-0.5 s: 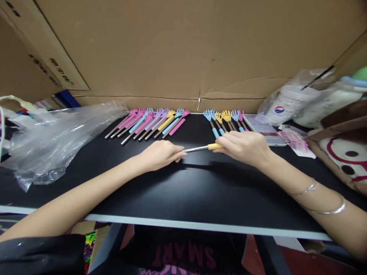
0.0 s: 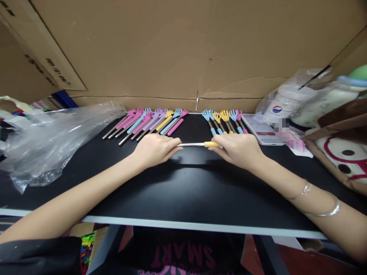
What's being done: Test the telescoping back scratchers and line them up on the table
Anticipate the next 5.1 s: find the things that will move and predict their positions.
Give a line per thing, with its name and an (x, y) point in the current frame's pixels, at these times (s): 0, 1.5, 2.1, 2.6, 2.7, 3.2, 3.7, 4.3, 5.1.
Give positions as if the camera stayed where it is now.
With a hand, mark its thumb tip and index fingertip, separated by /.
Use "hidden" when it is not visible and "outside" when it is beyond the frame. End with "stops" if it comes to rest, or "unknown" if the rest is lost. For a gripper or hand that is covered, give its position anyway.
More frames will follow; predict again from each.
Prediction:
left hand: (182, 147)/(175, 146) (183, 149)/(175, 147) (188, 153)/(185, 163) (183, 149)/(181, 149) (182, 147)/(179, 147) (181, 146)/(179, 142) (180, 143)/(180, 141) (184, 149)/(182, 150) (182, 148)/(179, 147)
right hand: (208, 146)/(218, 144) (216, 149)/(214, 148) (222, 135)/(223, 140) (214, 143)/(217, 145) (208, 147)/(216, 145) (205, 151)/(213, 150) (204, 154)/(210, 158) (208, 148)/(218, 148) (207, 147)/(215, 146)

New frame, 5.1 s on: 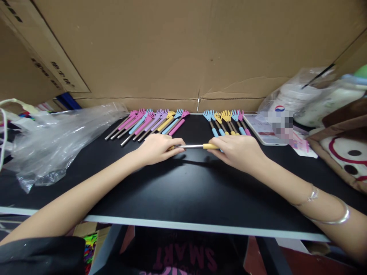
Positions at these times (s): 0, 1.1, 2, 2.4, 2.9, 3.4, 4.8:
left hand: (183, 149)/(181, 147) (173, 139)/(164, 139) (174, 140)/(166, 137) (175, 140)/(168, 139) (180, 145)/(175, 148) (178, 144)/(172, 147) (179, 146)/(169, 149)
right hand: (209, 148)/(216, 147) (213, 144)/(222, 145) (212, 149)/(221, 154) (211, 146)/(220, 147) (217, 140)/(230, 141) (215, 143)/(226, 142) (210, 148)/(221, 146)

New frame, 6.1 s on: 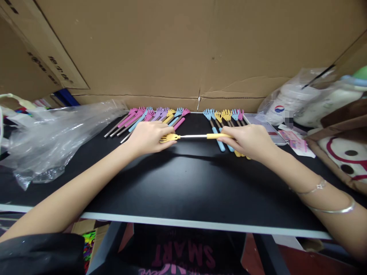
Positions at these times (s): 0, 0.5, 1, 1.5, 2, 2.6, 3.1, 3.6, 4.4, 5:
left hand: (175, 141)/(170, 136) (175, 140)/(171, 133) (174, 142)/(171, 137) (174, 146)/(167, 143) (173, 144)/(166, 141) (176, 142)/(170, 138) (177, 142)/(173, 140) (178, 144)/(174, 144) (178, 143)/(175, 140) (176, 144)/(172, 142)
right hand: (218, 138)/(229, 139) (218, 140)/(227, 139) (218, 140)/(227, 141) (217, 142)/(226, 143) (214, 143)/(223, 143) (215, 144)/(221, 146) (213, 144)/(220, 147) (213, 145)/(222, 146) (217, 145)/(216, 141) (216, 145)/(216, 143)

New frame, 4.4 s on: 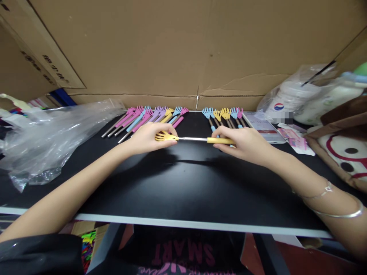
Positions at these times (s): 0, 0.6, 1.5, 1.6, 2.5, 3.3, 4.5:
right hand: (216, 144)/(215, 140) (214, 144)/(215, 142) (214, 142)/(214, 140) (214, 143)/(214, 141) (212, 142)/(217, 141) (211, 143)/(215, 141) (208, 145)/(210, 146)

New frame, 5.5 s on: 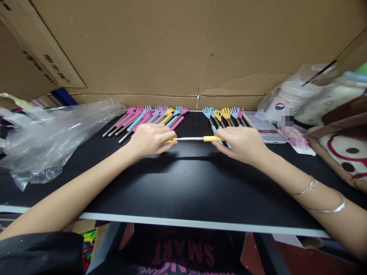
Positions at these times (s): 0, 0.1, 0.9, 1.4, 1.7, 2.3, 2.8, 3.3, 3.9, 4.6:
left hand: (175, 139)/(170, 139) (175, 140)/(170, 139) (176, 145)/(173, 142) (177, 145)/(173, 143) (177, 146)/(174, 144) (177, 145)/(174, 146) (179, 146)/(176, 150) (179, 143)/(173, 142) (179, 142)/(174, 139) (179, 142)/(174, 139)
right hand: (214, 141)/(221, 140) (212, 142)/(220, 142) (211, 146)/(219, 144) (212, 146)/(218, 143) (211, 147)/(219, 144) (211, 146)/(221, 143) (212, 143)/(220, 141) (211, 149)/(213, 145) (214, 141)/(215, 145) (260, 108)/(257, 113)

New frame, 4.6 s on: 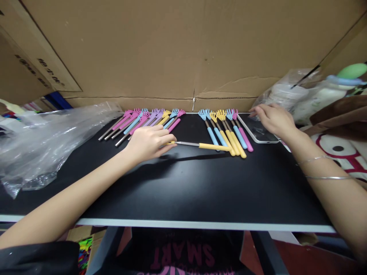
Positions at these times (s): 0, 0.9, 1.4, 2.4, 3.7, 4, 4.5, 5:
yellow telescoping back scratcher: (196, 144) (197, 135) (199, 133) (200, 136) (199, 143) (198, 147) (197, 156) (197, 155)
left hand: (176, 143)/(171, 141) (174, 137)/(170, 136) (171, 132)/(170, 131) (173, 137)/(168, 135) (177, 142)/(175, 140) (177, 148)/(175, 147) (176, 154)/(176, 154) (170, 143)/(171, 147)
right hand: (253, 109)/(251, 114) (213, 137)/(213, 135) (214, 136)/(216, 131) (213, 138)/(216, 137) (206, 147)/(206, 144) (204, 151)/(206, 148) (204, 158)/(206, 156) (216, 135)/(216, 137)

